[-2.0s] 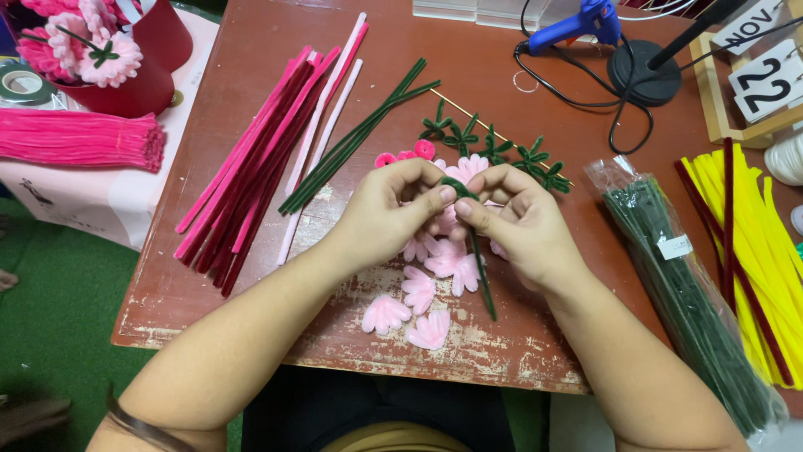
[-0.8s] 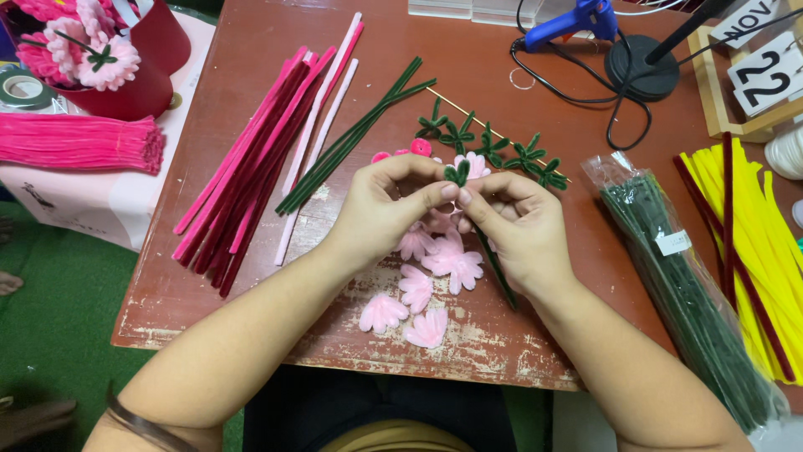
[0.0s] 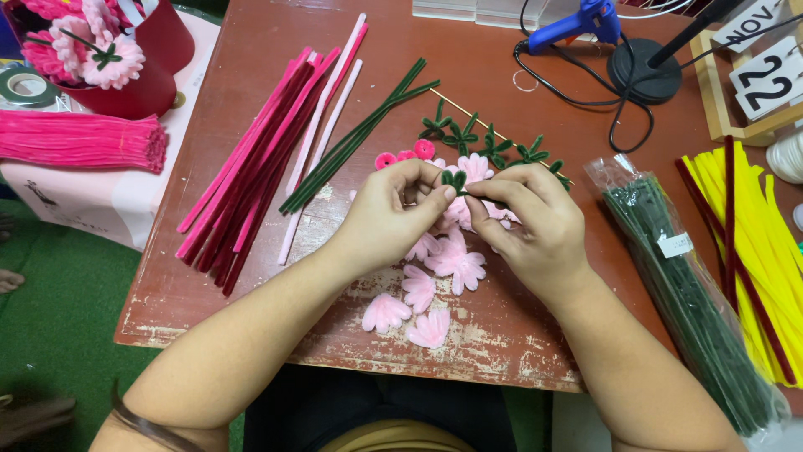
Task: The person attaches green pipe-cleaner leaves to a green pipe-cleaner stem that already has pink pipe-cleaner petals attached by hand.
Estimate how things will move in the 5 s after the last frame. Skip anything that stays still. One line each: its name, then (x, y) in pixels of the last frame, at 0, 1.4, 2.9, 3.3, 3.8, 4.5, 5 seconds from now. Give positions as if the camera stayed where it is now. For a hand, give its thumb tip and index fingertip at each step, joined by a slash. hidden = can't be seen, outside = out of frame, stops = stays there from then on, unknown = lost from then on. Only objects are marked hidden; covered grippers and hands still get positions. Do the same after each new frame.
dark green pipe cleaner with leaf loops: (457, 186) (462, 189) (463, 190) (461, 190) (461, 195) (450, 220) (452, 198)
left hand: (450, 190)/(450, 188) (463, 201)/(462, 198) (461, 195)/(455, 193) (460, 198)/(452, 191) (449, 187)/(450, 190) (452, 192)/(452, 193) (445, 173)/(449, 167)
right hand: (468, 194)/(469, 186) (479, 181)/(489, 180) (470, 186)/(471, 181) (471, 182)/(468, 183) (469, 183)/(467, 183) (449, 211)/(450, 208) (450, 204)/(450, 191)

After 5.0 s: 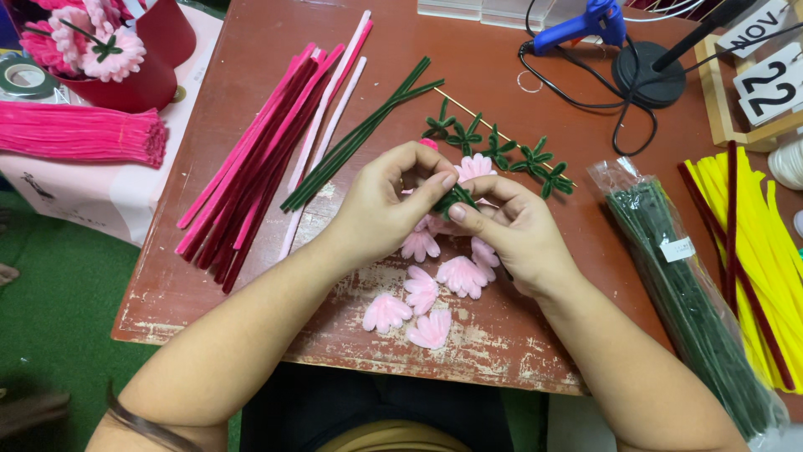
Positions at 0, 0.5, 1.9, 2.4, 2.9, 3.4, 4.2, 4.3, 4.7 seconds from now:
dark green pipe cleaner with leaf loops: (455, 198) (458, 187) (462, 202) (463, 207) (470, 230) (457, 210) (466, 224) (463, 212) (470, 192)
left hand: (450, 173)/(453, 167) (440, 166)/(450, 157) (443, 186)/(454, 177) (445, 180)/(461, 169) (445, 207)/(457, 210) (451, 212)/(445, 216) (452, 210)/(458, 209) (453, 205)/(454, 208) (458, 201)/(453, 202)
right hand: (454, 204)/(454, 191) (509, 181)/(463, 184) (488, 186)/(456, 192) (470, 198)/(465, 199) (471, 214)/(462, 222) (460, 215)/(462, 202) (473, 211)/(466, 215) (469, 205)/(467, 203) (474, 192)/(481, 187)

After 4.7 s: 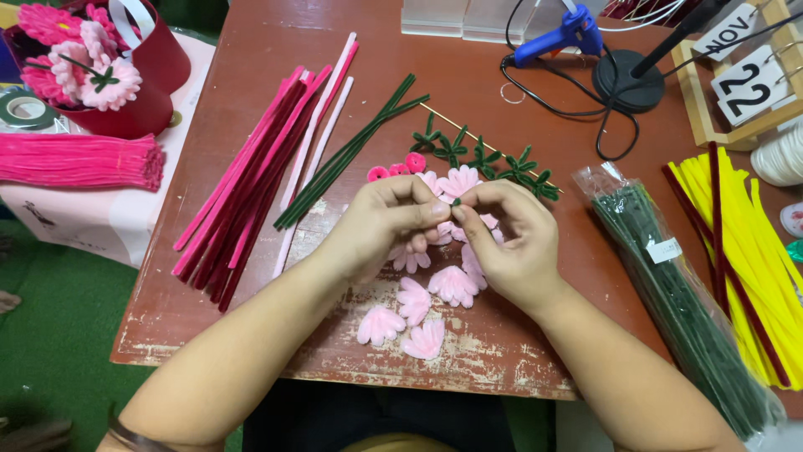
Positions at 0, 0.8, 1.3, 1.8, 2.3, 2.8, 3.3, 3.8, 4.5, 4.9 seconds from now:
dark green pipe cleaner with leaf loops: (455, 205) (456, 204) (449, 202) (443, 207) (441, 187) (438, 194) (444, 205) (447, 203) (453, 204) (453, 199)
left hand: (444, 213)/(440, 215) (441, 202)/(443, 204) (436, 197)/(438, 188) (440, 200)/(442, 191) (439, 190)/(438, 182) (434, 196)/(436, 189) (440, 210)/(443, 206) (442, 211)/(445, 208) (449, 216)/(450, 212) (448, 209)/(448, 204)
right hand: (460, 204)/(465, 199) (463, 194)/(466, 192) (446, 213)/(467, 163) (456, 208)/(450, 203) (452, 206)/(456, 193) (455, 203)/(451, 196) (463, 198)/(463, 195) (465, 193)/(470, 188) (464, 193)/(478, 199) (467, 192)/(479, 192)

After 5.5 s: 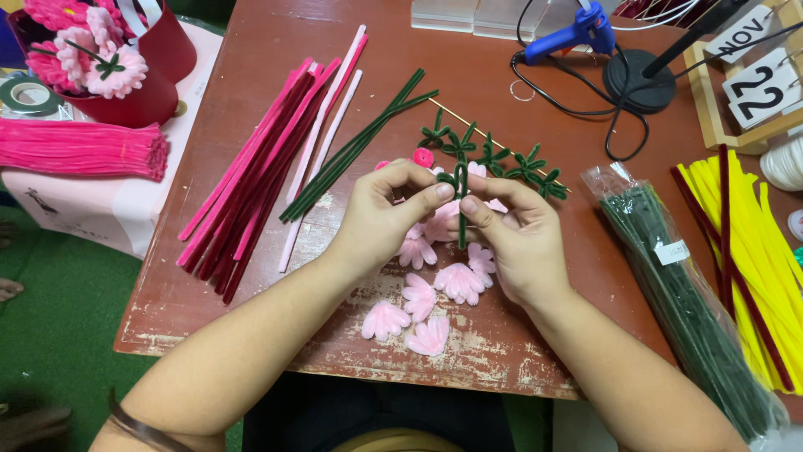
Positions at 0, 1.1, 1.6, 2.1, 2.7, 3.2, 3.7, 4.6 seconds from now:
dark green pipe cleaner with leaf loops: (460, 190) (463, 193) (458, 200) (454, 209) (449, 204) (446, 189) (456, 196) (453, 221)
left hand: (447, 186)/(439, 185) (452, 199)/(458, 204) (453, 186)/(456, 175) (443, 198)/(443, 198) (443, 184)/(443, 173) (427, 173)/(431, 162) (442, 181)/(449, 170) (446, 204)/(454, 200)
right hand: (470, 198)/(471, 180) (460, 201)/(466, 191) (455, 199)/(460, 200) (458, 204)/(464, 203) (470, 192)/(445, 196) (466, 209)/(446, 184) (459, 199)/(447, 195) (457, 210)/(451, 209)

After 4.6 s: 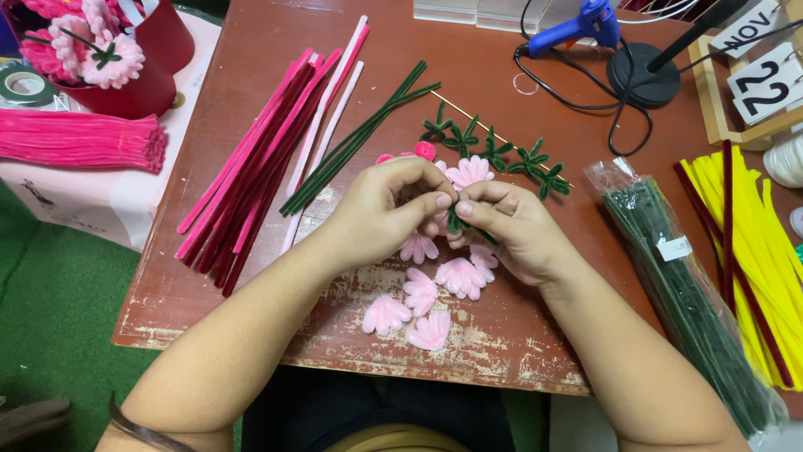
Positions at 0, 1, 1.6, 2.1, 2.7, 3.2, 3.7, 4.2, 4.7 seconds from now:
dark green pipe cleaner with leaf loops: (455, 216) (457, 223) (462, 200) (460, 218) (464, 192) stops
left hand: (449, 199)/(457, 194) (433, 212)/(444, 213) (457, 204)/(455, 192) (444, 207)/(455, 204) (448, 183)/(448, 186) (454, 197)/(454, 201) (452, 183)/(452, 170) (445, 180)/(447, 173) (454, 184)/(448, 160)
right hand: (459, 204)/(453, 204) (463, 211)/(457, 217) (472, 201)/(469, 192) (470, 209)/(461, 211) (475, 185)/(474, 179) (473, 182)/(473, 182) (468, 184)/(460, 183) (457, 207)/(464, 185) (470, 193)/(473, 183)

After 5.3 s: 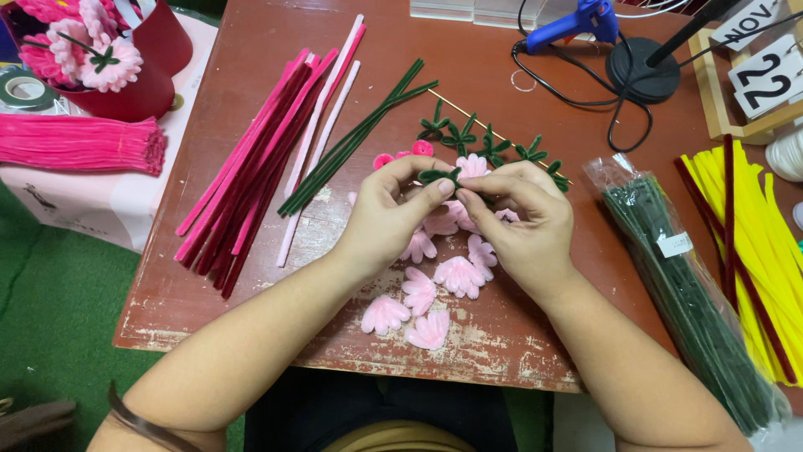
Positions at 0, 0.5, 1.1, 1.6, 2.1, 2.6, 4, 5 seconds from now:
dark green pipe cleaner with leaf loops: (448, 178) (457, 186) (451, 188) (453, 188) (458, 198) (446, 186) (447, 192) (453, 226)
left hand: (448, 181)/(448, 164) (454, 194)/(460, 183) (446, 186)/(447, 183) (441, 179)/(445, 182) (458, 192)/(458, 180) (444, 183)/(450, 179) (442, 187)/(446, 186) (450, 214)/(457, 205)
right hand: (463, 189)/(468, 176) (488, 169)/(482, 164) (465, 188)/(467, 179) (455, 194)/(462, 183) (466, 203)/(452, 203) (458, 196)/(462, 183) (453, 202)/(455, 193) (459, 226)/(443, 237)

